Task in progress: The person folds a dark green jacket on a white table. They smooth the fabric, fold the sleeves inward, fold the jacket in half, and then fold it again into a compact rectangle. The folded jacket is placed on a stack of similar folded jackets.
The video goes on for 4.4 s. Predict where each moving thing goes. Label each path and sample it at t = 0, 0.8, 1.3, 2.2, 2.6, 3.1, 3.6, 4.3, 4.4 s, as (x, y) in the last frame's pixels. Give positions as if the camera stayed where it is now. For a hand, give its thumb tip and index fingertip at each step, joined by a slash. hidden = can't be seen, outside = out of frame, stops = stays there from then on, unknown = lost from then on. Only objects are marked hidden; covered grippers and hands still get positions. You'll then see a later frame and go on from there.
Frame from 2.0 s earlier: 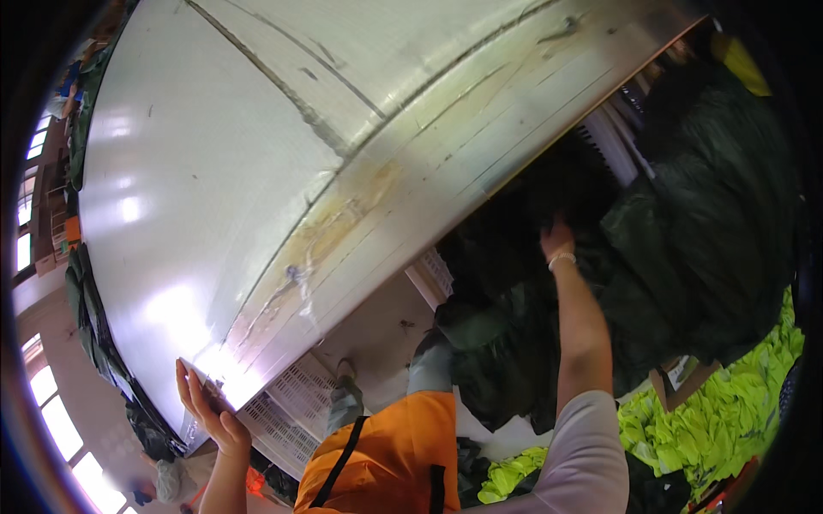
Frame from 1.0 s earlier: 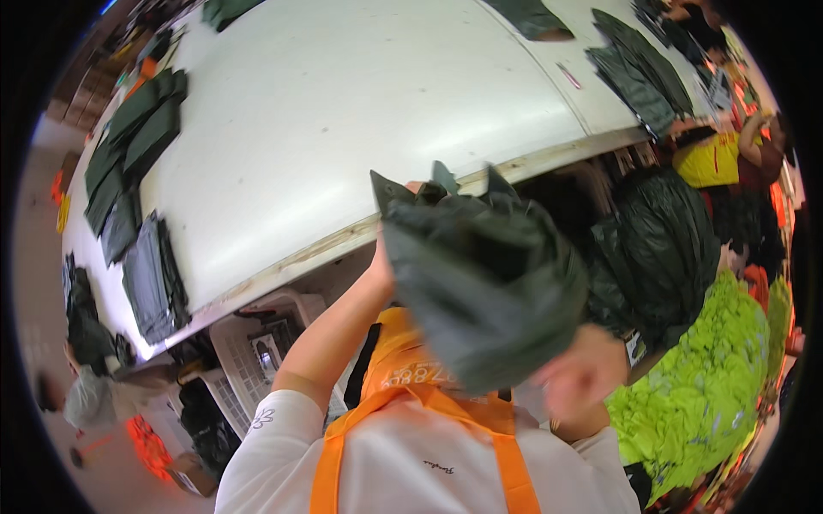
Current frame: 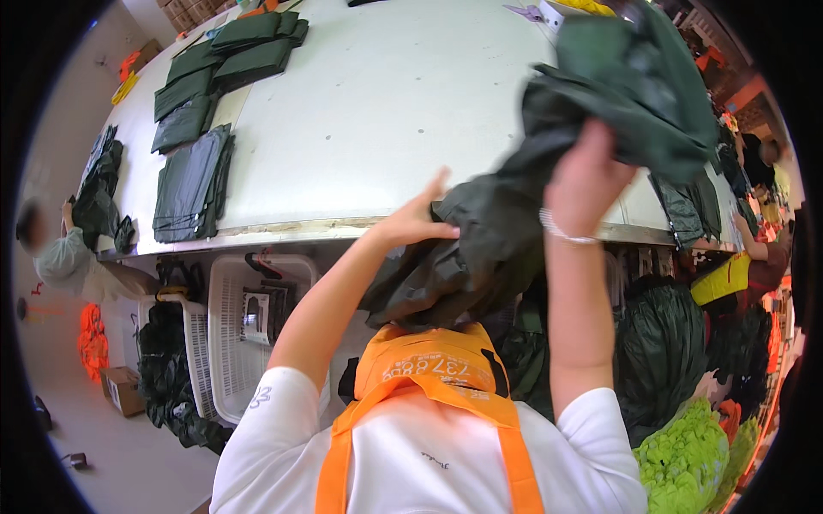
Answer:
dark green jacket: (527, 193) (355, 274) (459, 295) (458, 149) (460, 146) (437, 145) (436, 149) (445, 128) (447, 136)
left hand: (456, 239)/(443, 175) (408, 260)/(397, 157) (327, 250)/(321, 244) (371, 80)/(359, 86) (370, 99)/(350, 95) (470, 158)/(483, 167) (448, 150)/(444, 148) (457, 121)/(459, 117) (428, 139)/(423, 126)
right hand: (567, 128)/(573, 110) (500, 262)/(498, 250) (672, 262)/(687, 240) (526, 97)/(541, 108) (523, 106)/(535, 109) (501, 145)/(495, 147) (522, 143)/(528, 122) (449, 146)/(445, 156) (477, 140)/(470, 141)

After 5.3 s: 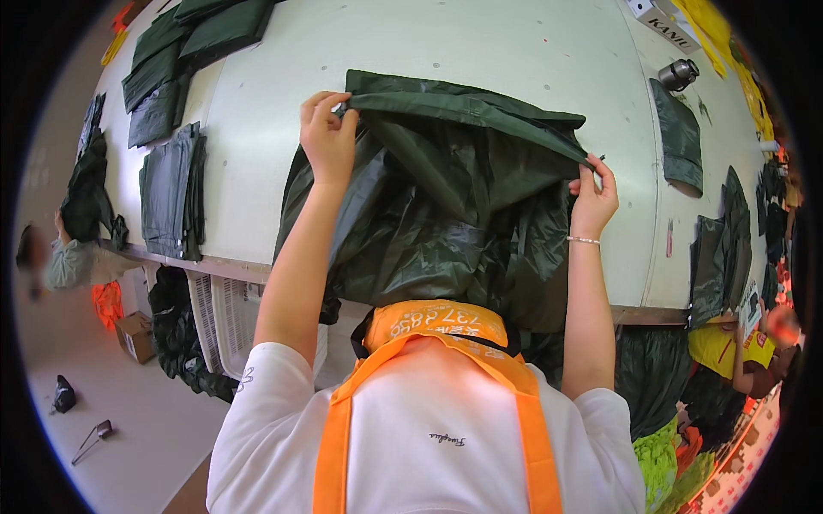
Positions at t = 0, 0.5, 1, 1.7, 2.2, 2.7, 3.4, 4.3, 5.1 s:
dark green jacket: (437, 206) (439, 203) (434, 198) (461, 207) (506, 192) (503, 181) (502, 180) (448, 187) (437, 186)
small pink thread snips: (669, 236) (669, 236) (669, 236) (669, 236) (665, 236) (587, 151) (586, 147) (650, 214) (650, 214)
left hand: (353, 115)/(350, 97) (400, 161)/(393, 151) (455, 233)/(453, 225) (424, 148)/(414, 127) (565, 148)/(558, 131) (568, 144)/(563, 139) (567, 143)/(562, 137) (355, 151)/(350, 152) (463, 189)/(470, 168)
right hand: (585, 166)/(590, 158) (563, 173)/(568, 189) (574, 144)/(580, 162) (516, 214)/(509, 199) (663, 240)/(669, 238) (579, 154)/(586, 150) (578, 146)/(579, 147) (541, 183)/(539, 185) (469, 254)/(467, 212)

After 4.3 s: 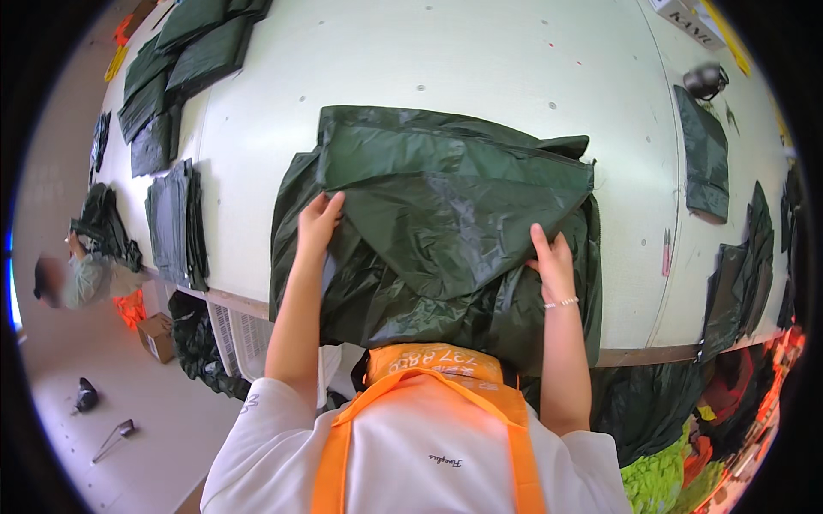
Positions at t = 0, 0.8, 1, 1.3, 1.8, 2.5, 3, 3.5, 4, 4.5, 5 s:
dark green jacket: (437, 231) (425, 232) (427, 235) (428, 239) (416, 241) (427, 237) (429, 237) (430, 239) (432, 233) stops
left hand: (340, 193)/(337, 191) (453, 233)/(461, 210) (452, 232)/(459, 225) (451, 246)/(452, 229) (435, 227)/(434, 218) (436, 237)/(445, 224) (440, 207)/(441, 189) (440, 177)/(439, 164) (445, 141)/(443, 125) (434, 130)/(438, 125) (434, 125)/(437, 118)
right hand: (541, 226)/(541, 223) (457, 305)/(456, 262) (464, 280)/(464, 261) (463, 223)/(482, 227) (451, 235)/(457, 225) (456, 154)/(452, 147) (461, 203)/(463, 199) (463, 176)/(464, 176) (460, 183)/(461, 163) stops

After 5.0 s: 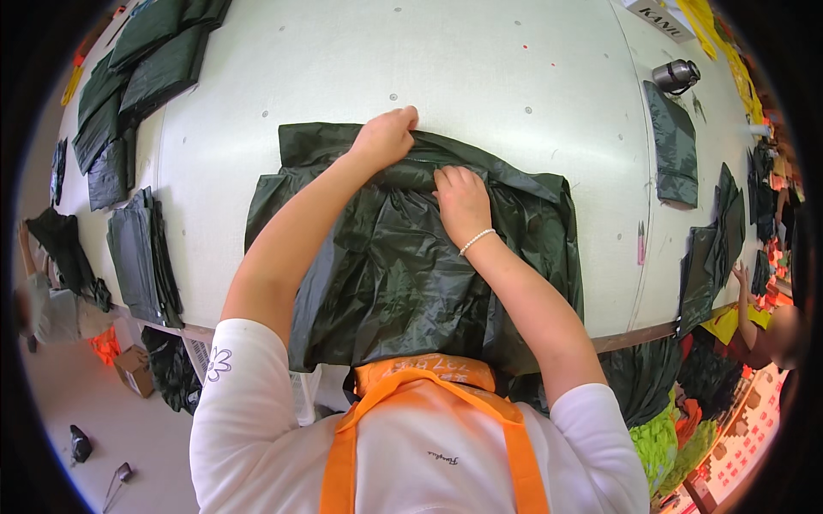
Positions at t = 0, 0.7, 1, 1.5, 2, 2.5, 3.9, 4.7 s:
dark green jacket: (415, 244) (414, 250) (410, 243) (404, 242) (423, 242) (441, 243) (369, 280) (343, 302)
small pink thread snips: (640, 244) (640, 244) (640, 244) (640, 244) (640, 244) (640, 244) (316, 228) (260, 245)
left hand: (407, 136)/(409, 128) (414, 147)/(421, 138) (441, 166)/(447, 139) (474, 169)/(475, 141) (504, 148)/(488, 146) (439, 131)/(430, 133) (296, 211)/(299, 199) (283, 215)/(290, 210)
right hand: (437, 195)/(438, 174) (448, 158)/(452, 162) (451, 137)/(459, 135) (505, 148)/(505, 130) (508, 150)/(510, 146) (519, 146)/(523, 147) (343, 200)/(337, 186) (302, 206)/(308, 190)

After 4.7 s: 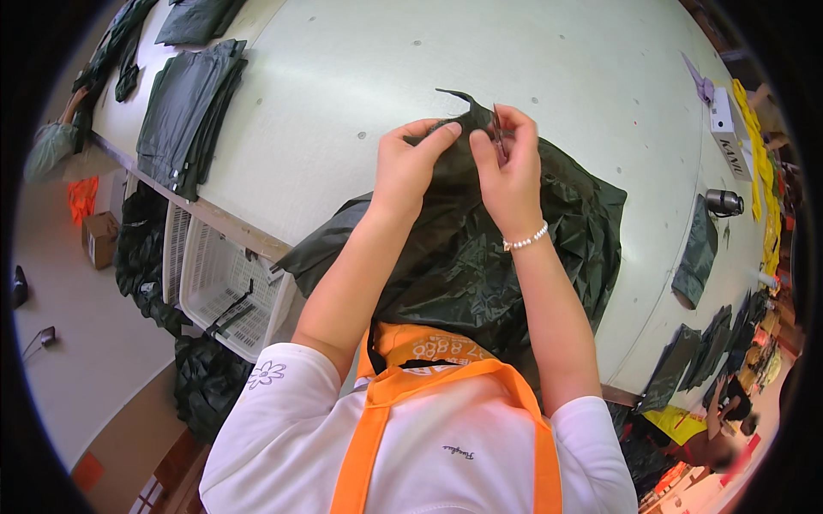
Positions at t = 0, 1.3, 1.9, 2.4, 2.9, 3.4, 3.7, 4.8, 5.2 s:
dark green jacket: (463, 238) (468, 256) (469, 259) (467, 259) (469, 261) (467, 261) (467, 262) (485, 238) (532, 242)
small pink thread snips: (498, 135) (518, 163) (520, 175) (535, 149) (527, 188) (521, 184) (516, 183) (629, 240) (646, 271)
left hand: (456, 130)/(458, 130) (469, 154)/(468, 151) (475, 168)/(472, 167) (484, 162)/(481, 154) (483, 165)/(484, 158) (482, 166)/(480, 165) (483, 169)/(478, 173) (587, 222)/(588, 207) (614, 207)/(607, 211)
right hand: (481, 133)/(489, 125) (490, 149)/(492, 139) (494, 167)/(498, 160) (527, 148)/(527, 148) (514, 170)/(529, 167) (517, 174)/(532, 167) (511, 172)/(531, 166) (605, 237)/(610, 235) (607, 251)/(615, 241)

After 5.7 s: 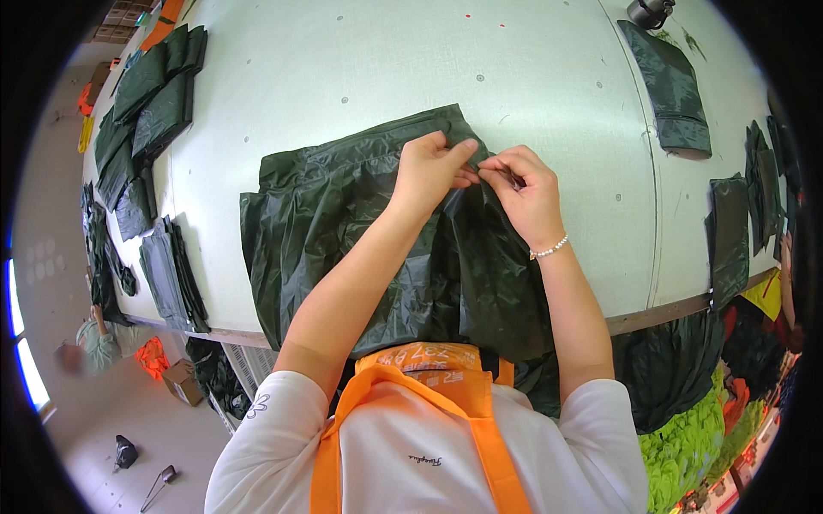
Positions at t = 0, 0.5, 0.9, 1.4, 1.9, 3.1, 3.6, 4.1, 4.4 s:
small pink thread snips: (511, 177) (524, 186) (528, 157) (531, 177) (515, 174) (523, 134) (517, 176) (501, 129) (522, 164)
right hand: (484, 172)/(489, 161) (502, 178)/(512, 175) (504, 156)/(511, 161) (518, 178)/(527, 174) (502, 174)/(511, 169) (496, 144)/(496, 141) (505, 169)/(495, 160) (491, 135)/(492, 121) (510, 173)/(511, 164)

